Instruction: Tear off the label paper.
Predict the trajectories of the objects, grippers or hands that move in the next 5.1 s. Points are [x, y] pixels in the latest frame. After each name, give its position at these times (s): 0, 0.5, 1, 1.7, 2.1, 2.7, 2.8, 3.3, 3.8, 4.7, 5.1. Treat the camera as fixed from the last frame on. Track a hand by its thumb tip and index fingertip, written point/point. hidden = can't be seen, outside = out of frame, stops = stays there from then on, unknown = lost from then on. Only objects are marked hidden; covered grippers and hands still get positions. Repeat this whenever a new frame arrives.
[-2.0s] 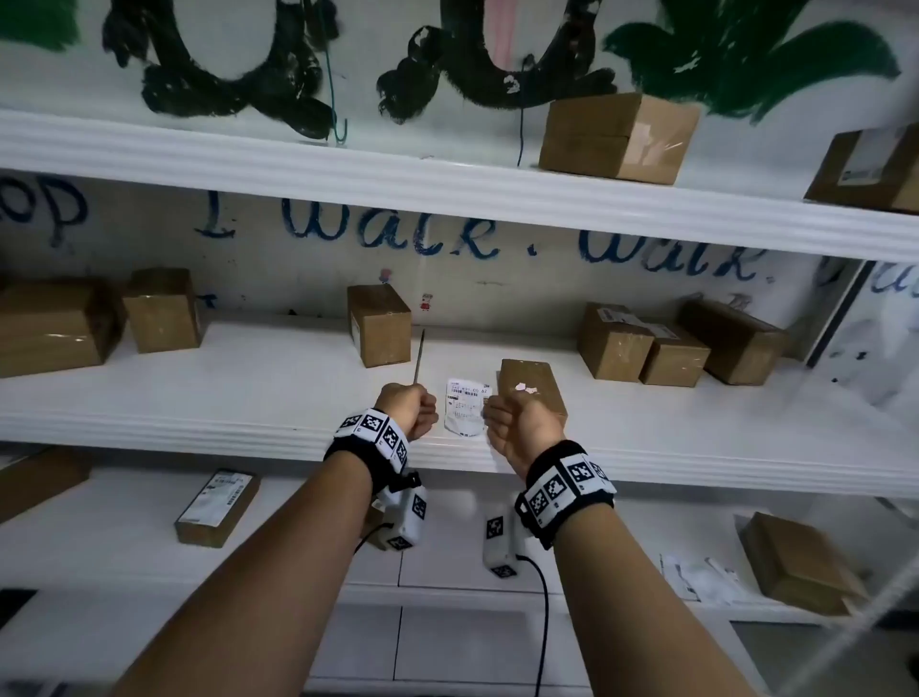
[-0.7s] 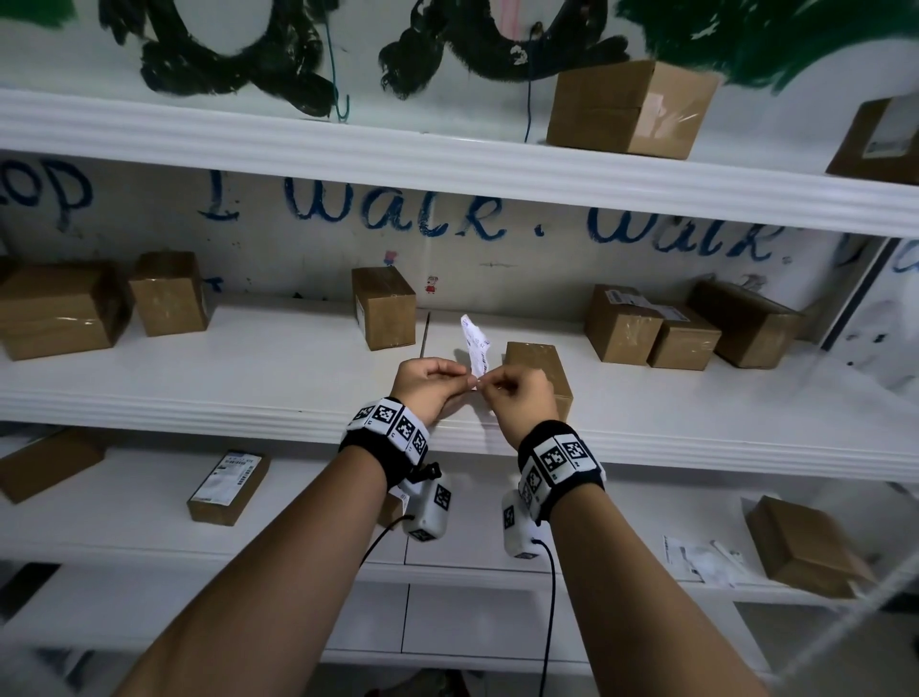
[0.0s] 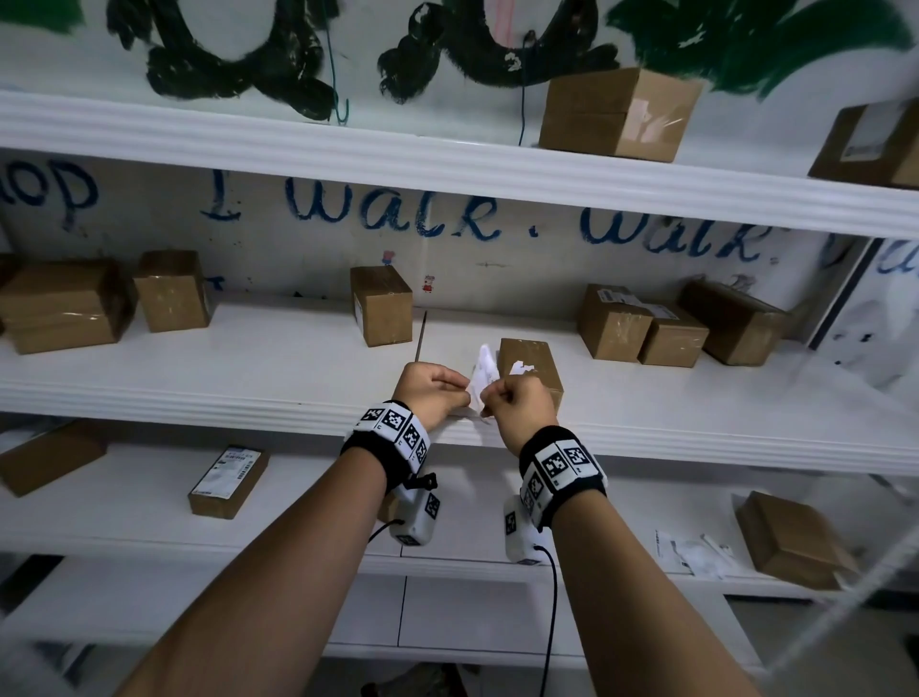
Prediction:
white printed shipping label: [482, 378] [484, 388] [475, 374] [480, 368] [468, 371] [449, 365] [456, 358] [447, 369] [456, 360] [428, 370] [418, 378]
left hand: [464, 401]/[466, 387] [444, 410]/[446, 404] [478, 389]/[464, 399] [454, 386]/[452, 387] [438, 381]/[437, 386] [436, 375]/[433, 374] [443, 378]/[443, 379] [428, 383]/[428, 392] [430, 374]/[427, 381] [407, 382]/[396, 370] [398, 379]/[403, 383]
right hand: [492, 394]/[484, 401] [524, 380]/[514, 393] [488, 384]/[485, 388] [480, 380]/[477, 386] [471, 377]/[465, 382] [442, 387]/[448, 394] [445, 384]/[452, 391] [441, 387]/[448, 396] [443, 369]/[440, 388] [436, 396]/[443, 394] [426, 407]/[419, 389]

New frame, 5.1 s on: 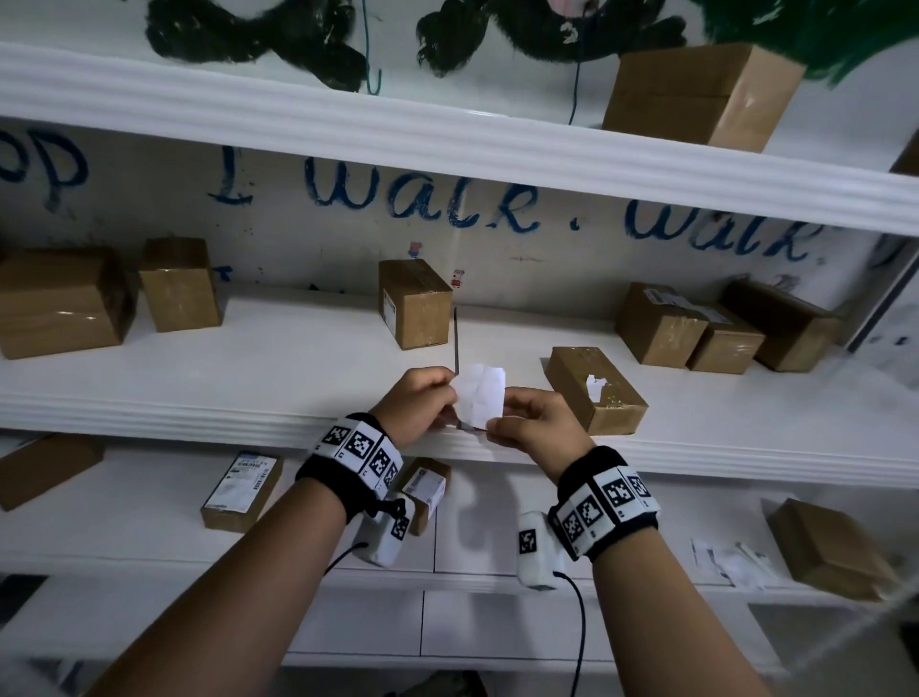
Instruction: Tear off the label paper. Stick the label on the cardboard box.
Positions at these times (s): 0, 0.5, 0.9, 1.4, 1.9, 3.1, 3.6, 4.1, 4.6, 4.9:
white printed shipping label: [480, 394] [491, 395] [524, 387] [550, 370] [570, 360] [575, 359] [575, 367] [612, 367] [633, 372] [640, 374]
white label backing paper: hidden hidden hidden [536, 366] [542, 343] [524, 338] [517, 354] [472, 346] [492, 388] [508, 366]
left hand: [457, 396]/[463, 400] [485, 383]/[471, 412] [514, 379]/[517, 398] [531, 362]/[527, 375] [542, 344]/[543, 357] [507, 328]/[517, 338] [501, 339]/[510, 351] [455, 332]/[459, 337] [457, 373]/[486, 360] [498, 347]/[478, 381]
right hand: [490, 428]/[483, 407] [512, 421]/[496, 388] [547, 414]/[533, 373] [577, 397]/[567, 358] [634, 357]/[608, 342] [597, 335]/[615, 353] [590, 342]/[601, 364] [634, 338]/[626, 360] [662, 346]/[643, 376] [670, 348]/[649, 383]

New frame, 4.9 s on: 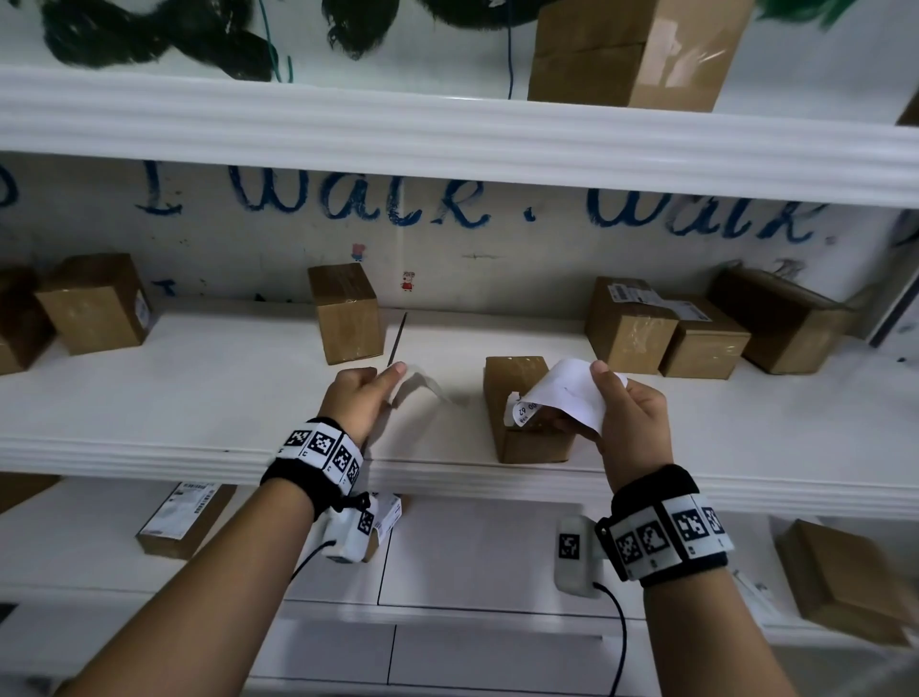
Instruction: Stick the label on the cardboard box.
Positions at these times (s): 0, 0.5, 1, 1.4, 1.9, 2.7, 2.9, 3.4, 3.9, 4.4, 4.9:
white printed shipping label: [563, 394] [563, 398] [578, 408] [574, 391] [555, 373] [552, 360] [548, 366] [550, 382] [528, 374] [530, 372] [536, 375]
white label backing paper: [424, 384] [427, 405] [437, 402] [445, 401] hidden hidden hidden hidden hidden hidden hidden
left hand: [406, 364]/[392, 401] [407, 414]/[420, 383] [427, 412]/[444, 397] [436, 405]/[442, 378] [542, 326]/[534, 341] [520, 345]/[509, 331] [517, 346]/[505, 343] [542, 376]/[533, 345] [515, 370]/[508, 343] [503, 374]/[501, 345] [509, 382]/[513, 359]
right hand: [595, 361]/[576, 404] [596, 365]/[579, 403] [607, 374]/[595, 413] [603, 357]/[593, 402] [551, 349]/[535, 367] [568, 364]/[595, 313] [577, 382]/[575, 362] [564, 415]/[560, 346] [543, 398]/[542, 339] [525, 389]/[533, 338] [526, 394]/[540, 348]

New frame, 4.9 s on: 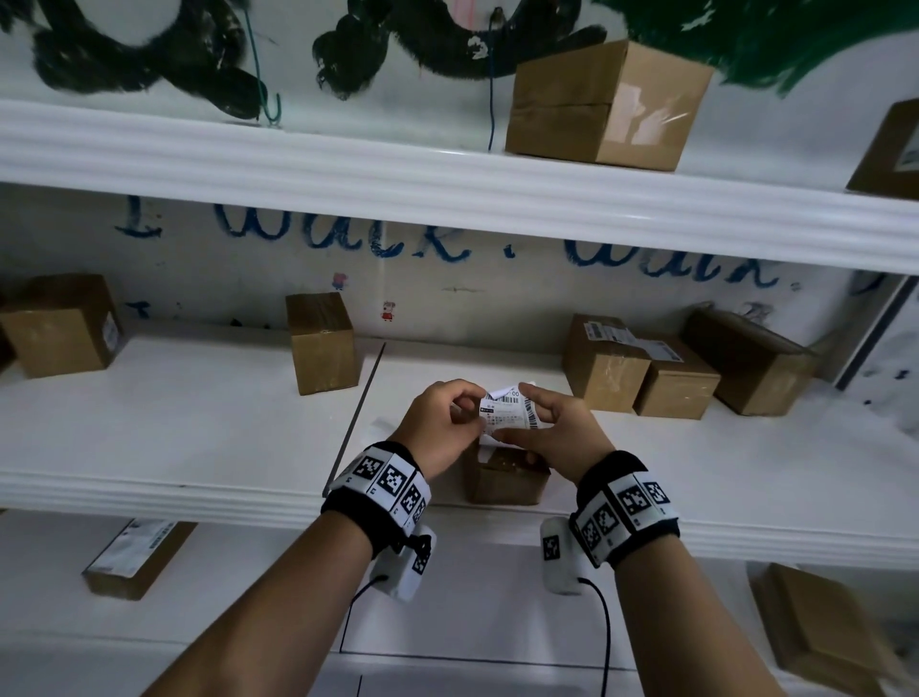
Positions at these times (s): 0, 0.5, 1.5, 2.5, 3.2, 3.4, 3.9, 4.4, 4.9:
left hand: [480, 420]/[486, 397] [478, 420]/[480, 413] [472, 424]/[483, 419] [469, 417]/[480, 419] [486, 413]/[495, 394] [489, 413]/[494, 393] [499, 424]/[492, 400] [490, 446]/[489, 399] [490, 475]/[485, 386]
right hand: [497, 433]/[513, 385] [507, 430]/[517, 386] [492, 441]/[513, 372] [497, 430]/[519, 381] [491, 434]/[501, 391] [491, 434]/[499, 400] [504, 438]/[529, 375] [519, 452]/[516, 400] [512, 465]/[512, 388]

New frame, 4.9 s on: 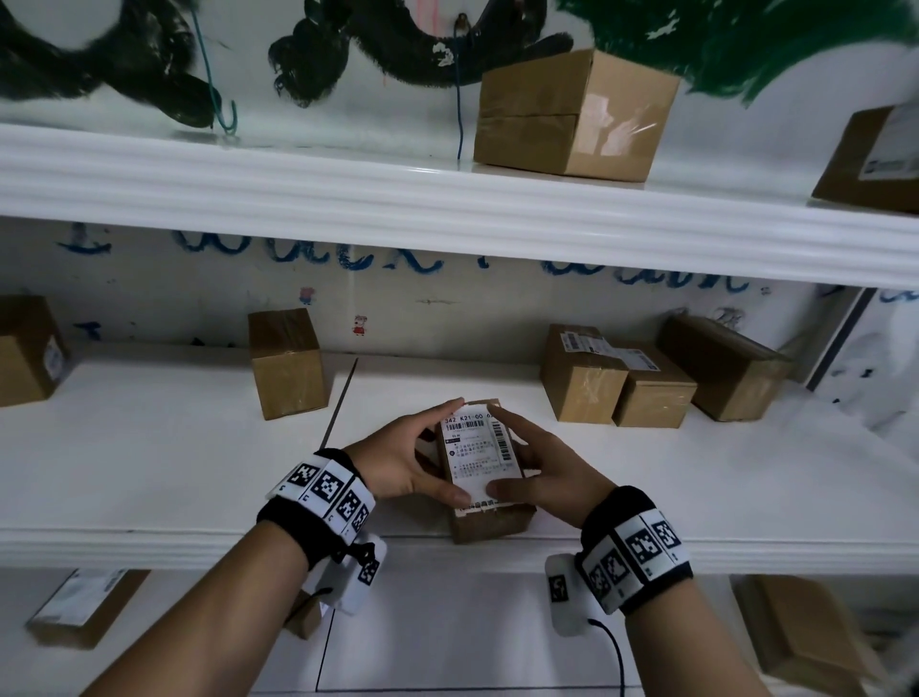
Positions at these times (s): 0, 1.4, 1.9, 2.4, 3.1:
white printed shipping label: [478, 454] [493, 441] [474, 416] [435, 403] [410, 398]
small flat cardboard box: [482, 476] [498, 473] [479, 450] [434, 433] [406, 423]
left hand: [466, 504]/[460, 406] [488, 464]/[474, 373] [475, 435]/[455, 370] [409, 407]/[428, 393] [382, 403]/[393, 378]
right hand: [489, 491]/[487, 408] [502, 494]/[514, 377] [486, 437]/[481, 393] [460, 407]/[440, 389] [435, 412]/[418, 384]

